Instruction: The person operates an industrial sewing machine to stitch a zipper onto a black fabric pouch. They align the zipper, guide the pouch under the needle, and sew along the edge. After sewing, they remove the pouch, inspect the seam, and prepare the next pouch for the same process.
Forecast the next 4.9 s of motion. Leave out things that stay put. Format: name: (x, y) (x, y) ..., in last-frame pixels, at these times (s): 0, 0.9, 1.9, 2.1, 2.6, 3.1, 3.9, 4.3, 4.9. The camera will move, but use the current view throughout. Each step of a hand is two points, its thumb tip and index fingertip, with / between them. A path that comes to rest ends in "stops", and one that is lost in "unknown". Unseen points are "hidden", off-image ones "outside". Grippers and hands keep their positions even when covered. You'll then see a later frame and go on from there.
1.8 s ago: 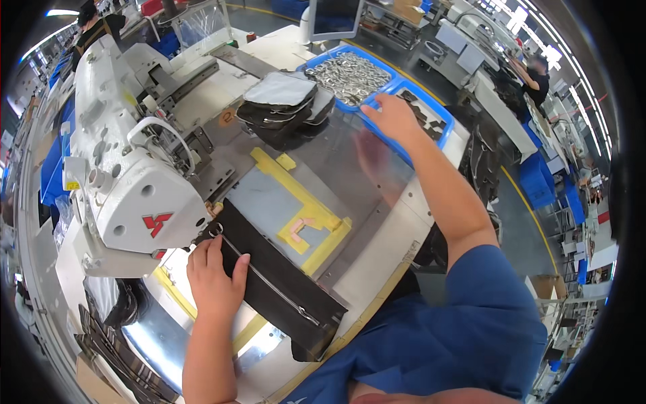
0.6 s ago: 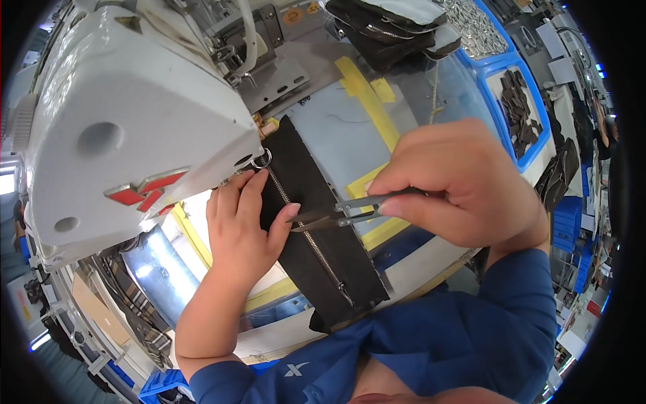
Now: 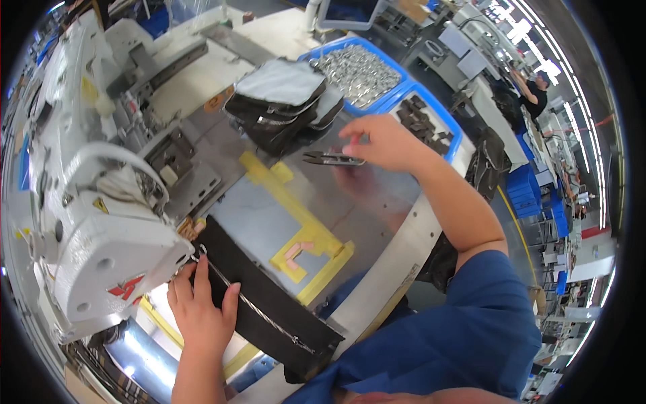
right hand: (349, 145)/(348, 136) (366, 36)/(377, 14) (366, 39)/(381, 11) (361, 37)/(379, 6) (358, 50)/(373, 25) (359, 48)/(373, 22) (359, 24)/outside (368, 19)/outside (369, 17)/outside

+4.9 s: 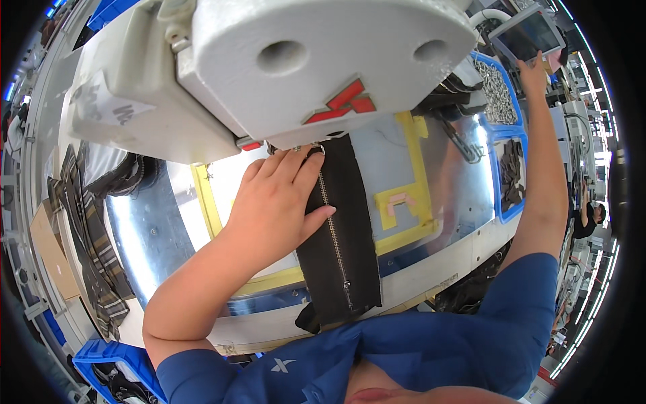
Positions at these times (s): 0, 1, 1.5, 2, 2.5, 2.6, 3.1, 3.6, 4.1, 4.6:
right hand: (518, 57)/(539, 50) (518, 57)/(539, 49) (518, 56)/(538, 48) (468, 87)/(467, 71) (336, 178)/(326, 151) (335, 178)/(326, 151) (333, 176)/(325, 148) (334, 177)/(326, 151) (329, 179)/(321, 153) (329, 175)/(320, 154)

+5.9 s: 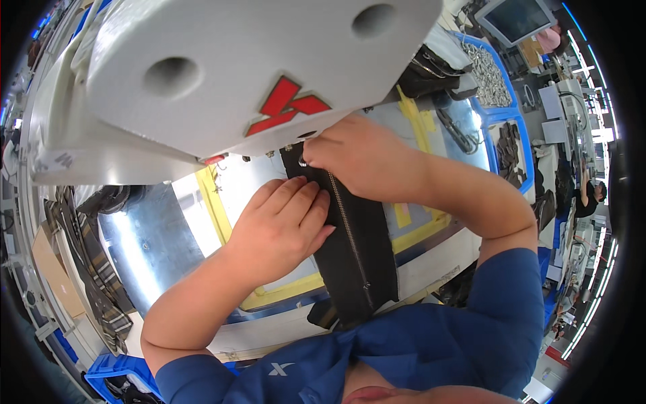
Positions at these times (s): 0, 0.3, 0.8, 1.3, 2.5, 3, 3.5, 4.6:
black zippered fabric panel: (353, 240) (352, 235) (352, 235) (353, 237) (353, 231) (350, 233) (328, 239) (329, 246)
metal D-ring with tab: (305, 161) (335, 161) (325, 160) (323, 153) hidden hidden hidden hidden
left hand: (323, 227)/(321, 192) (326, 226)/(325, 172) (326, 228)/(325, 167) (327, 230)/(322, 162) (322, 227)/(320, 161) (321, 219)/(313, 157) (307, 209)/(290, 152) (315, 211)/(292, 151)
right hand: (330, 164)/(316, 156) (348, 155)/(339, 151) (341, 156)/(329, 152) (337, 154)/(335, 146) (344, 162)/(330, 143) (338, 159)/(324, 142) (318, 156)/(307, 146) (311, 183)/(306, 147)

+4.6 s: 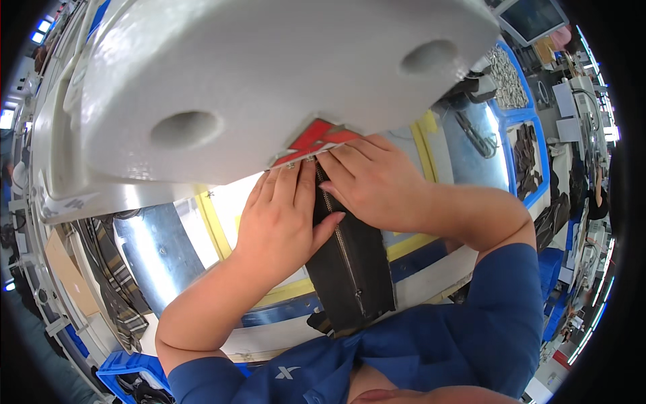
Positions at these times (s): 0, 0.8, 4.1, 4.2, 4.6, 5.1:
black zippered fabric panel: (347, 252) (348, 258) (368, 289) stops
gray-lined black pouch piece: hidden hidden (328, 230) (330, 230) (331, 231) (342, 237)
left hand: (334, 216)/(310, 157) (343, 252)/(300, 163) (298, 207)/(281, 166) (297, 207)/(280, 167) (283, 200)/(288, 188) (297, 215)/(297, 196)
right hand: (330, 190)/(325, 153) (324, 227)/(327, 155) (340, 198)/(330, 175) (339, 198)/(330, 175) (340, 198)/(333, 183) (339, 202)/(336, 196)

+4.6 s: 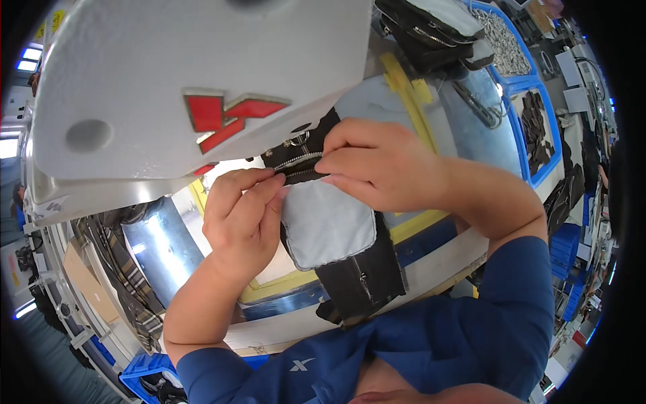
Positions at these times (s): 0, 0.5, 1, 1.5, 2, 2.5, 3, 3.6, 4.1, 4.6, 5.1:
gray-lined black pouch piece: (326, 217) (338, 223) (332, 228) (332, 229) (333, 230) (332, 232) (320, 199) (307, 174) (298, 173) (308, 175) (304, 173)
left hand: (277, 190)/(278, 177) (291, 203)/(289, 184) (300, 199)/(294, 188) (301, 200)/(297, 188) (302, 199)/(297, 190) (301, 197)/(296, 189) (272, 158)/(261, 158) (260, 149)/(256, 133) (257, 140)/(247, 126) (262, 145)/(252, 131) (261, 146)/(251, 133)
right hand: (334, 182)/(323, 167) (332, 186)/(327, 180) (327, 191)/(324, 182) (323, 194)/(318, 182) (325, 188)/(318, 181) (324, 188)/(324, 181) (310, 138)/(316, 133) (305, 122)/(315, 117) (297, 121)/(311, 114) (303, 120)/(321, 112) (307, 119)/(326, 112)

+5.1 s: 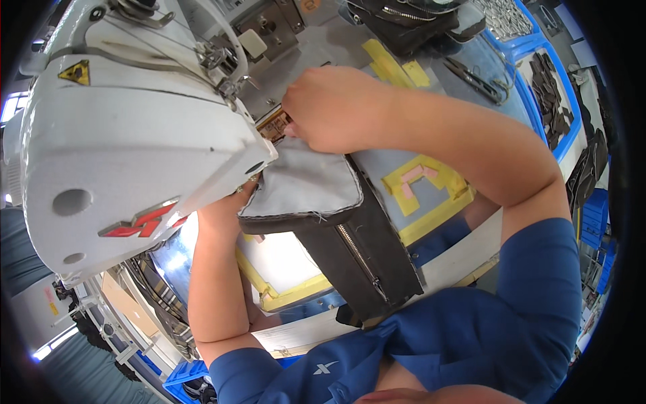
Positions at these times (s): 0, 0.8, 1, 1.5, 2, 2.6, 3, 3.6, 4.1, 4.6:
gray-lined black pouch piece: (304, 185) (304, 176) (298, 175) (317, 187) (326, 183) (315, 175) (313, 181) (311, 183) (325, 178) (308, 170)
left hand: (260, 164)/(247, 153) (252, 170)/(247, 156) (241, 174)/(239, 159) (302, 252)/(277, 224) (333, 244)/(320, 194) (329, 244)/(305, 209) (327, 252)/(305, 215) (323, 260)/(303, 218) (336, 254)/(328, 201) (329, 233)/(322, 195)
right hand: (294, 132)/(315, 120) (306, 126)/(312, 119) (294, 134)/(314, 122) (304, 130)/(320, 120) (310, 123)/(300, 114) (311, 128)/(295, 117) (305, 134)/(286, 118) (306, 133)/(293, 121) (315, 115)/(311, 105) (304, 125)/(315, 113)

